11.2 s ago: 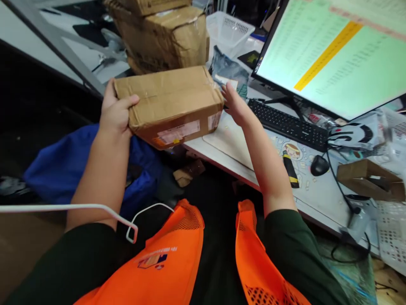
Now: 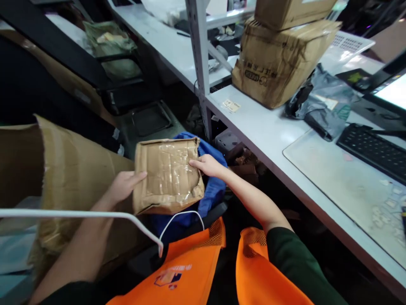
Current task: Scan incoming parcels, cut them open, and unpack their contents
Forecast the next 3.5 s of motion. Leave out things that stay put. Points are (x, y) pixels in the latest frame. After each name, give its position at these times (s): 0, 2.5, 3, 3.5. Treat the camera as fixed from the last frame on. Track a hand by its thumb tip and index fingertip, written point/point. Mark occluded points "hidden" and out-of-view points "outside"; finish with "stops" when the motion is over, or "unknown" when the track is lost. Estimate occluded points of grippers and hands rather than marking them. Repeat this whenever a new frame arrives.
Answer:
large crumpled cardboard parcel: (167, 175) (347, 159) (338, 159) (375, 151)
left hand: (147, 172)/(145, 180) (364, 120)/(314, 76) (351, 121)/(346, 88) (280, 167)/(281, 145)

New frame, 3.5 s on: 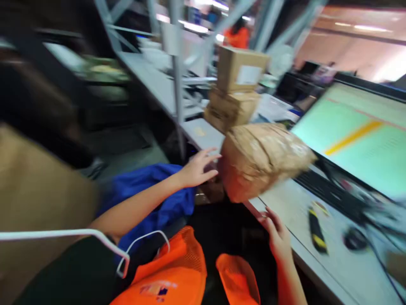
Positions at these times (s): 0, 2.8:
large crumpled cardboard parcel: (263, 159) (284, 169)
left hand: (218, 170)/(222, 157) (283, 208)/(294, 204)
right hand: (268, 222)/(262, 213) (375, 300)/(383, 299)

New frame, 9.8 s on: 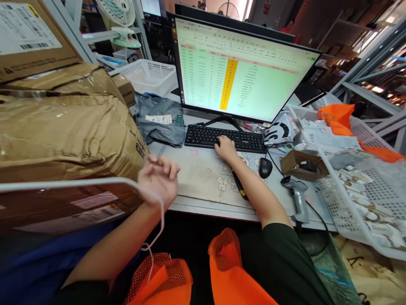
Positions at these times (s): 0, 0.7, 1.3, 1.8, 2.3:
right hand: (216, 143)/(217, 137) (212, 143)/(212, 139) (213, 143)/(215, 137) (241, 133)/(240, 129) (242, 154)/(245, 147)

